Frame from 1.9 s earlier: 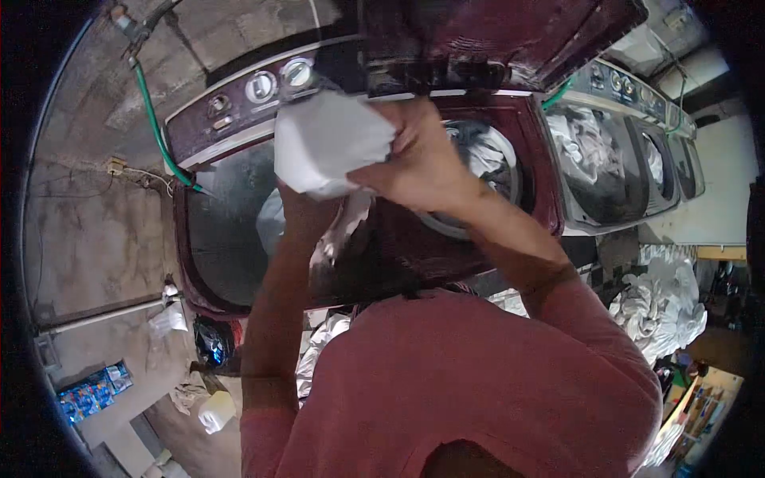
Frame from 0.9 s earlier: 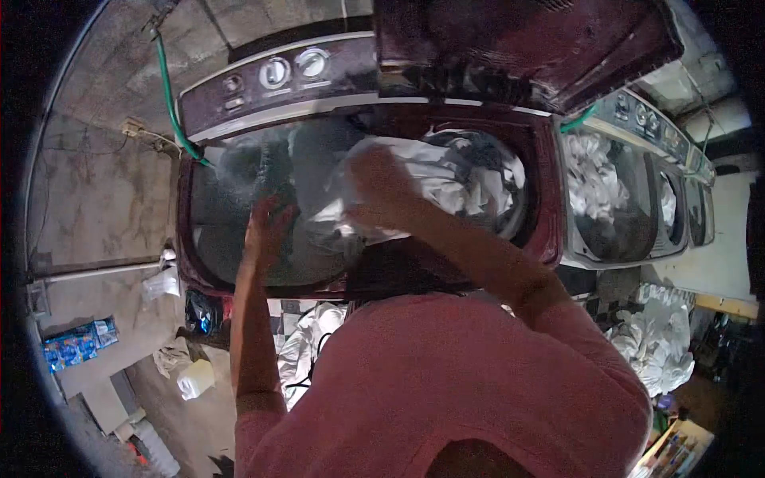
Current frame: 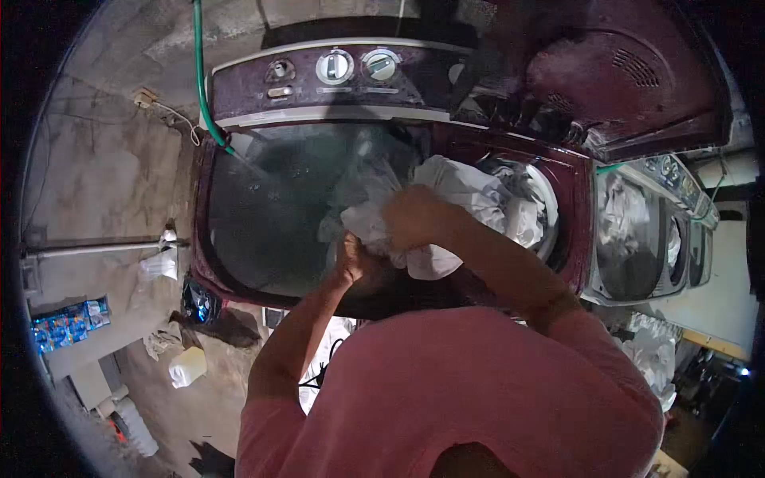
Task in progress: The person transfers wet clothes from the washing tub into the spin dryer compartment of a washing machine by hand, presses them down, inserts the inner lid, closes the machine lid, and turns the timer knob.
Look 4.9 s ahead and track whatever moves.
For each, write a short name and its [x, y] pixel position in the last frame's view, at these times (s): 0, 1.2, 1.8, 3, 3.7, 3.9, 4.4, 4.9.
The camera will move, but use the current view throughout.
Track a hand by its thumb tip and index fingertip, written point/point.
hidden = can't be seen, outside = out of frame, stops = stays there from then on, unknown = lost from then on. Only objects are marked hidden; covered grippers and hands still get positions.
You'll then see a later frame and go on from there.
wet white sheet: [418, 209] [390, 184] [368, 205] [439, 202] [435, 192] [440, 194] [472, 205] [440, 197]
left hand: [380, 237]/[366, 211] [345, 201]/[317, 184] [303, 219]/[296, 197] [385, 227]/[393, 210] [367, 198]/[387, 184] [370, 192]/[392, 180] [439, 190]/[449, 185] [509, 248]/[507, 242]
right hand: [399, 241]/[410, 228] [393, 192]/[397, 170] [389, 203]/[390, 157] [525, 201]/[568, 181] [388, 212]/[397, 190] [395, 206]/[399, 190] [491, 201]/[487, 175] [521, 215]/[523, 193]

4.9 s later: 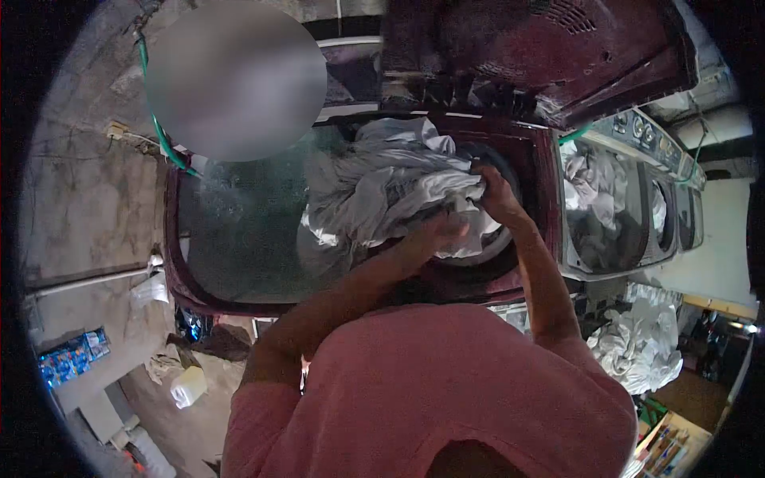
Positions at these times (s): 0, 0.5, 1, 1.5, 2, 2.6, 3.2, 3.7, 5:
wet white sheet: [388, 189] [410, 180] [393, 187] [385, 191] [369, 202] [414, 200] [402, 190] [403, 200] [389, 209]
left hand: [456, 231]/[458, 225] [298, 215]/[319, 208] [303, 212]/[325, 203] [300, 207]/[314, 201] [293, 207]/[307, 204] [375, 164]/[375, 157] [311, 219]/[321, 212] [301, 210]/[330, 189] [318, 198]/[327, 185]
right hand: [474, 196]/[473, 173] [292, 184]/[310, 160] [322, 210]/[314, 192] [343, 230]/[326, 209] [332, 207]/[327, 171] [468, 179]/[473, 155] [322, 179]/[329, 165] [324, 185]/[334, 165] [328, 155]/[303, 151]

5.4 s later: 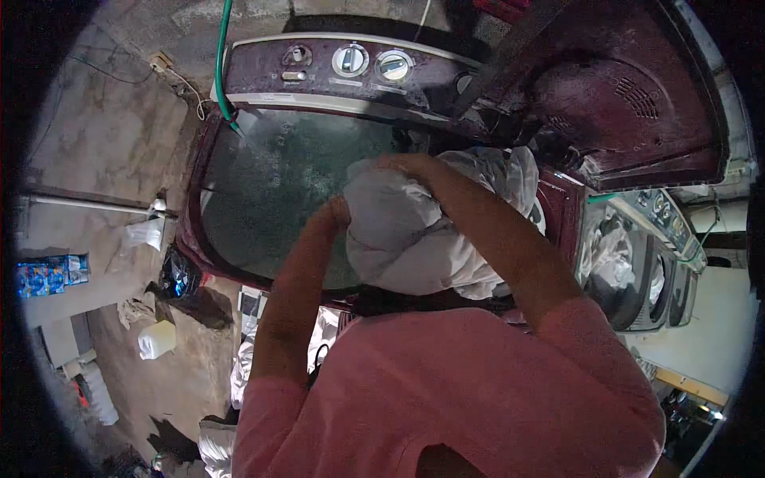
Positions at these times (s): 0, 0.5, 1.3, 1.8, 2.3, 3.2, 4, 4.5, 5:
wet white sheet: [430, 225] [435, 223] [441, 213] [463, 210] [453, 207] [454, 206] [504, 237] [506, 229] [602, 244]
left hand: [364, 207]/[372, 195] [355, 183]/[380, 183] [369, 184]/[390, 179] [376, 190]/[394, 170] [342, 198]/[370, 178] [353, 199]/[377, 191] [511, 284]/[531, 286] [523, 295]/[546, 286] [445, 191]/[482, 175]
right hand: [377, 167]/[367, 165] [371, 173]/[377, 157] [361, 171]/[369, 174] [378, 257]/[372, 209] [362, 216]/[370, 182] [365, 199]/[372, 188] [501, 265]/[513, 215] [502, 255]/[509, 227] [640, 285]/[648, 273]

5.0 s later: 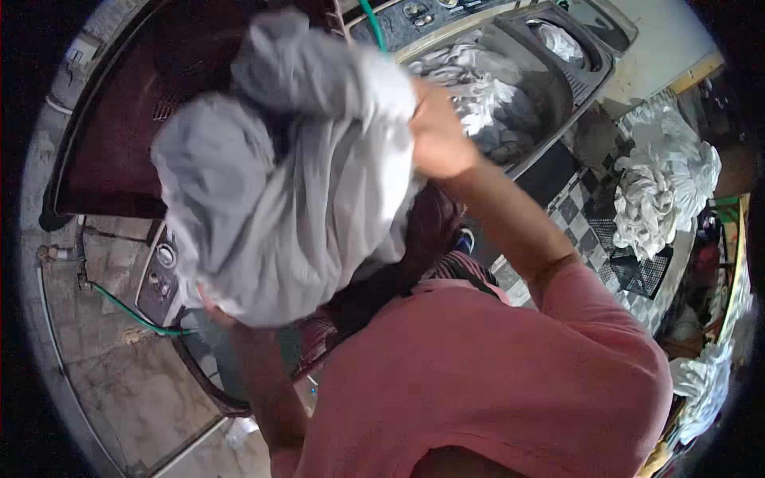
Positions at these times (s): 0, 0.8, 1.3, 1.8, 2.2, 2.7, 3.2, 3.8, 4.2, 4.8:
wet white sheet: [293, 179] [522, 24] outside [575, 19] [577, 22] [566, 33] stops
left hand: [202, 302]/[192, 281] [433, 104]/[393, 62] outside [585, 13]/[573, 13] [582, 22]/[566, 19] [567, 46]/[557, 46] [573, 41]/[555, 20] [577, 39]/[552, 19] [575, 39]/[551, 20] [568, 40]/[545, 24]
right hand: [377, 132]/[367, 111] [565, 19]/[556, 13] outside [585, 42]/[583, 33] [584, 36]/[582, 28] [602, 15]/[602, 19] outside outside outside outside

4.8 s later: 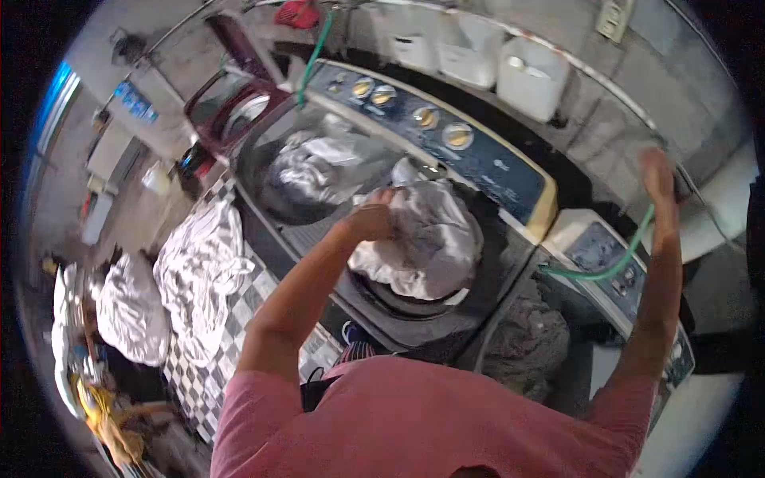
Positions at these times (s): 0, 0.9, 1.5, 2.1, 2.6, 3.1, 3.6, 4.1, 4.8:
wet white sheet: [421, 237] [377, 229] [367, 215] [368, 185] stops
white laundry load: hidden [246, 117] [246, 117] [254, 122] [252, 122] [262, 129] [265, 135] [253, 122] [252, 121]
water tap handle: hidden hidden hidden hidden hidden [223, 19] [235, 18] [242, 14] hidden
left hand: [397, 236]/[399, 192] [362, 238]/[362, 189] [222, 195]/[228, 188] [182, 178]/[182, 176] [185, 94]/[186, 90] [225, 32]/[218, 27] [235, 19]/[230, 16] [235, 17]/[228, 13] [211, 106]/[220, 99]
right hand: [646, 155]/[646, 144] [400, 194]/[406, 172] [359, 167]/[367, 157] [245, 124]/[256, 118] [242, 113]/[258, 108] [249, 129]/[254, 120] [239, 141]/[247, 134] [225, 128]/[231, 123] [247, 127]/[252, 120]

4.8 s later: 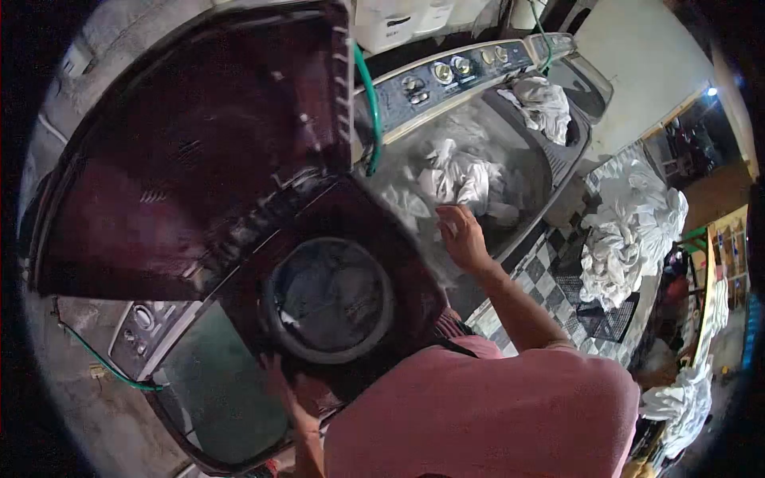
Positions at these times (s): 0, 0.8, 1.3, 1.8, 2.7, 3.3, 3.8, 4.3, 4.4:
black round inner lid: hidden hidden hidden hidden [46, 211] hidden [211, 413] [335, 336] [345, 327]
left hand: [295, 376]/[274, 356] [356, 336]/[336, 330] [354, 307]/[337, 300] [330, 295]/[297, 289] unknown
right hand: [442, 229]/[439, 212] [459, 148]/[454, 139] [461, 166]/[453, 160] [361, 296]/[343, 303] [371, 334]/[351, 319] [376, 318]/[355, 305] [321, 399]/[276, 361] [375, 306]/[364, 274] [370, 294]/[362, 270]

